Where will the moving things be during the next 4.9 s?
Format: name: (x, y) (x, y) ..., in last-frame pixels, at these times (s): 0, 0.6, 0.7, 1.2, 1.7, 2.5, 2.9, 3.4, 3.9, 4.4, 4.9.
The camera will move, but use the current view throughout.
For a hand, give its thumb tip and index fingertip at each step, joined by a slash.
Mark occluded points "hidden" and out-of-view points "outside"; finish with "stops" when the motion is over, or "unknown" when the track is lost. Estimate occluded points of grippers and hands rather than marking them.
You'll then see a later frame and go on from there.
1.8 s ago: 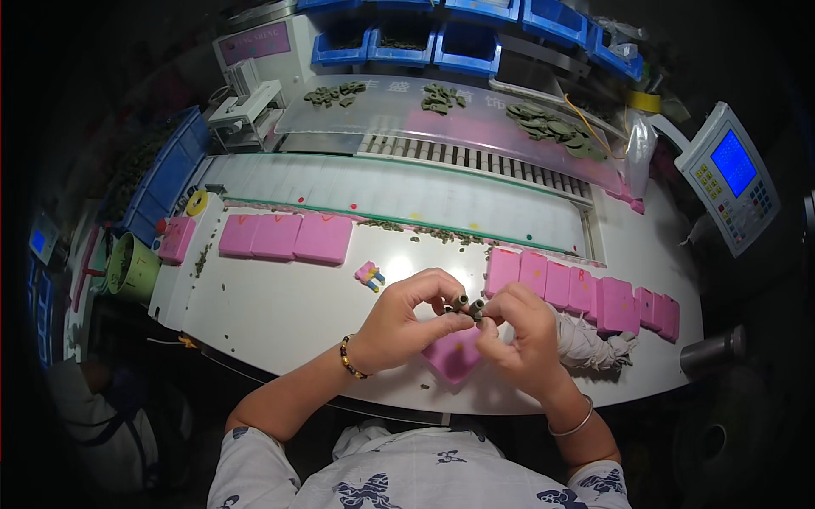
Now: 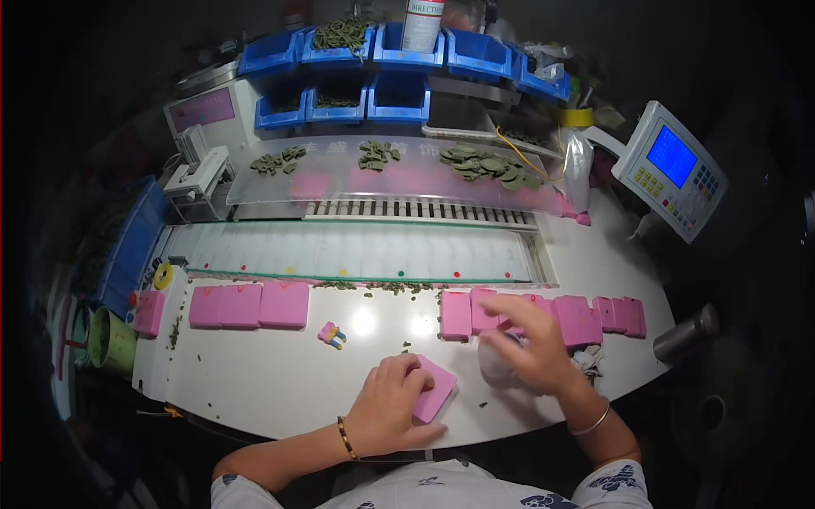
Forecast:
pink rubber mold: (430, 388) (420, 367) (420, 368) (434, 377) (454, 410) (562, 369) (550, 377) (501, 374) (473, 383) (470, 398) (470, 392)
pink and yellow mold insert with blue prongs: (331, 335) (331, 335) (331, 335) (331, 335) (337, 329) (445, 349) (498, 355) (492, 358) (463, 365) (456, 385) (457, 379)
left hand: (437, 422)/(427, 386) (404, 342)/(399, 329) (403, 340)/(400, 328) (409, 348)/(407, 329) (349, 344)/(346, 324) (485, 356)/(497, 350) (492, 340)/(488, 335) (473, 361)/(469, 348) (450, 364)/(440, 345) (446, 383)/(453, 363) (449, 379)/(453, 365)
right hand: (487, 331)/(487, 293) (437, 400)/(433, 383) (440, 392)/(437, 380) (444, 369)/(438, 342) (455, 405)/(451, 394) (578, 366)/(572, 354) (563, 370)/(560, 357) (512, 361)/(505, 344) (482, 373)/(474, 357) (477, 389)/(466, 371) (476, 385)/(465, 367)

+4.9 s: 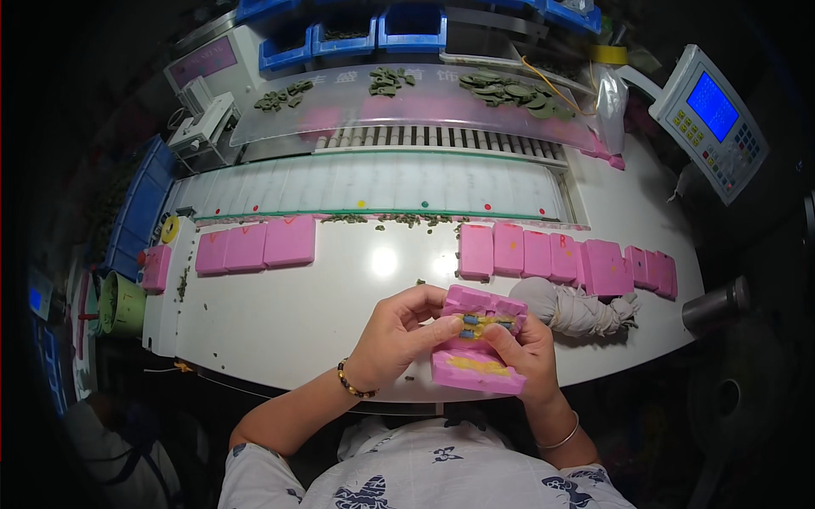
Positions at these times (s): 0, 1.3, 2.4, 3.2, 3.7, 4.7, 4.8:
pink rubber mold: (480, 341) (458, 335) (445, 312) (309, 166) (244, 175) stops
pink rubber mold: (290, 241) (290, 241) (290, 241) (290, 241) (304, 241) (426, 329) (436, 328)
left hand: (458, 325)/(463, 309) (446, 327)/(454, 304) (441, 319)/(423, 284) (329, 175)/(303, 157) (308, 275)/(306, 226) (437, 339)/(445, 316) (436, 332)/(447, 314)
right hand: (488, 333)/(477, 312) (478, 340)/(470, 318) (468, 317)/(474, 301) (428, 403)/(417, 388) (435, 346)/(427, 318) (458, 333)/(450, 318) (458, 334)/(452, 320)

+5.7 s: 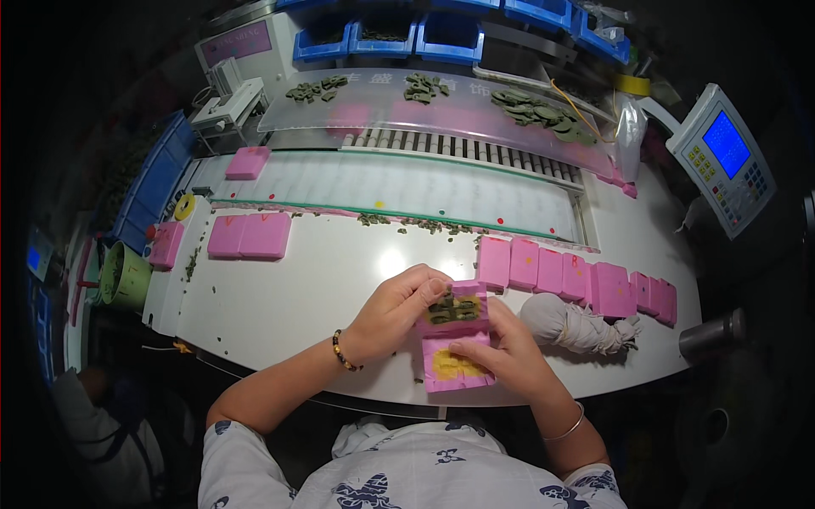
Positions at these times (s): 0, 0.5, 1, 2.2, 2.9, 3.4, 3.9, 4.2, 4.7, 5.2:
pink rubber mold: (456, 336) (456, 368) (481, 351) (519, 341) (444, 340) (444, 336) (447, 345) (443, 341) stops
white cloth powder bag: (576, 327) (576, 327) (576, 327) (576, 327) (576, 327) (570, 327) (508, 309) (522, 285) (527, 355) (534, 350)
dark green wax casting: (452, 309) (449, 351) (466, 330) (362, 288) (340, 279) stops
pink and yellow mold insert with blue prongs: hidden (424, 346) hidden hidden (319, 280) stops
left hand: (440, 288)/(450, 297) (450, 305)/(464, 318) (453, 337)/(464, 313) (396, 308)/(385, 298) (432, 378)/(439, 306) (424, 373)/(424, 285) (424, 367)/(416, 268) (420, 365)/(411, 266) (423, 366)/(415, 266) (426, 369)/(420, 276)
right hand: (456, 344)/(462, 310) (449, 369)/(444, 339) (473, 349)/(479, 333) (501, 331)/(512, 314) (437, 334)/(436, 304) (558, 352)/(551, 302) (485, 311)/(452, 283) (479, 299)/(443, 263) (469, 372)/(439, 342) (506, 367)/(474, 344)

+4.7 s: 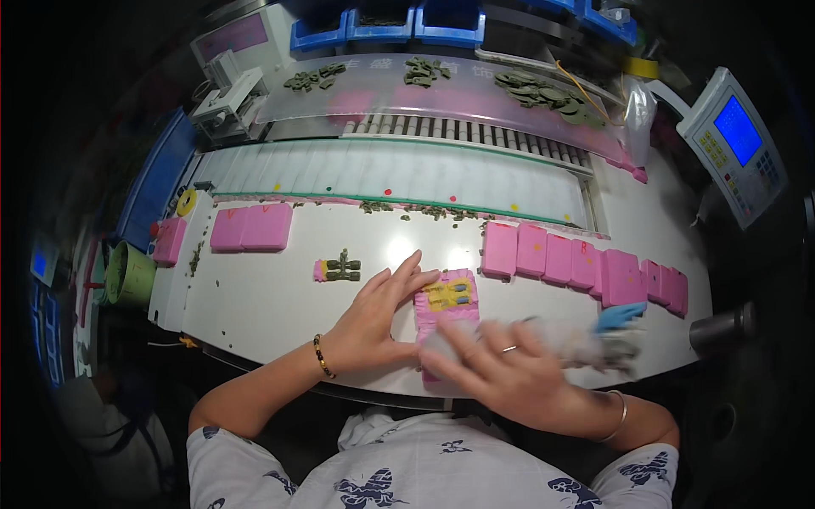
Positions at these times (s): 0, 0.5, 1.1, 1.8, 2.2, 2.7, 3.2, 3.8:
pink rubber mold: (448, 321) (448, 326) (453, 331) (466, 348) stops
white cloth powder bag: (532, 347) (541, 342) (573, 313) stops
left hand: (428, 357)/(418, 254) (431, 359)/(423, 265) (431, 359)/(434, 283) (465, 306)/(475, 303) (470, 328)/(469, 300) (461, 329)/(458, 277) stops
right hand: (474, 363)/(442, 333) (512, 357)/(478, 335) (462, 305)/(472, 268) (480, 331)/(487, 305) (494, 309)/(482, 294) (479, 323)/(472, 304) (481, 328)/(472, 301) (474, 333)/(469, 304)

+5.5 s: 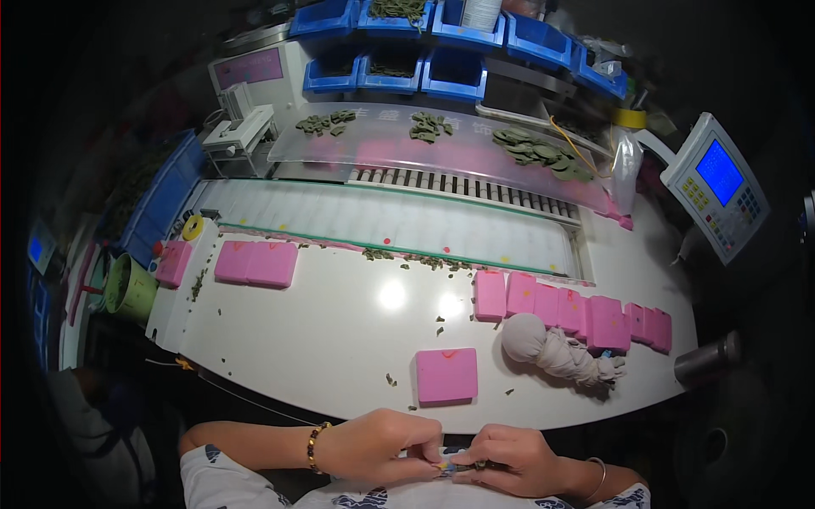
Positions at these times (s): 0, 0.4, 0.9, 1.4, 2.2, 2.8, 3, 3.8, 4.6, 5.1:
pink rubber mold: (447, 375) (447, 375) (447, 375) (447, 375) (447, 375) (447, 375) (447, 375) (444, 364) (436, 382) (433, 406)
dark green wax casting: (474, 466) (524, 349) (462, 324) (456, 344) (459, 312) (550, 248) (596, 115) hidden hidden hidden
pink and yellow mold insert with blue prongs: (443, 467) (359, 333) (359, 331) (359, 331) (359, 331) (359, 331) (359, 331) (359, 331) (360, 332) (434, 335)
left hand: (430, 463)/(427, 450) (358, 328)/(351, 320) (467, 340)/(468, 315) (462, 354)/(461, 343) (453, 322)/(456, 299) (442, 324)/(441, 291) (444, 326)/(442, 294) (432, 389)/(438, 348) (356, 333)/(360, 316) (520, 328)/(536, 324)
right hand: (466, 473)/(456, 457) (524, 349)/(505, 340) (484, 326)/(462, 304) (488, 348)/(488, 340) (485, 318)/(478, 299) (562, 249)/(558, 243) (617, 155)/(624, 143) (459, 399)/(457, 375) (433, 412)/(448, 392) (423, 410)/(429, 375)

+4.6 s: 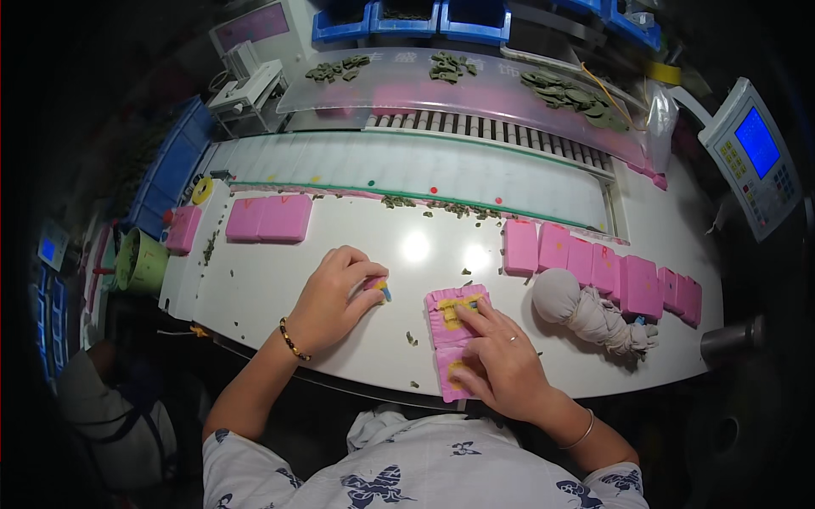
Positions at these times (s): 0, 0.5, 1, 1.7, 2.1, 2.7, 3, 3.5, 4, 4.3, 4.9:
pink rubber mold: (458, 341) (454, 368) (450, 352) (461, 339) (473, 339) (489, 341) (484, 346) (483, 345) (481, 327) (490, 317) (410, 157)
pink and yellow mold insert with blue prongs: (378, 286) (458, 289) (538, 290) (447, 309) (459, 312) (467, 323) (463, 332) (462, 337) hidden hidden hidden
left hand: (374, 288)/(377, 269) (552, 284)/(570, 281) (540, 285)/(537, 274) (441, 314)/(432, 302) (453, 317)/(439, 286) (471, 338)/(464, 291) (470, 352)/(469, 308) (471, 341)/(470, 314) (460, 319)/(469, 299) (468, 313)/(456, 289) (432, 176)/(400, 151)
right hand: (455, 374)/(472, 353) (444, 372)/(451, 333) (444, 370)/(460, 316) (452, 368)/(470, 315) (465, 360)/(485, 318) (496, 339)/(499, 304) (494, 345)/(489, 311) (503, 336)/(482, 318) (494, 336)/(496, 321) (502, 322)/(504, 308) (480, 354)/(468, 337)

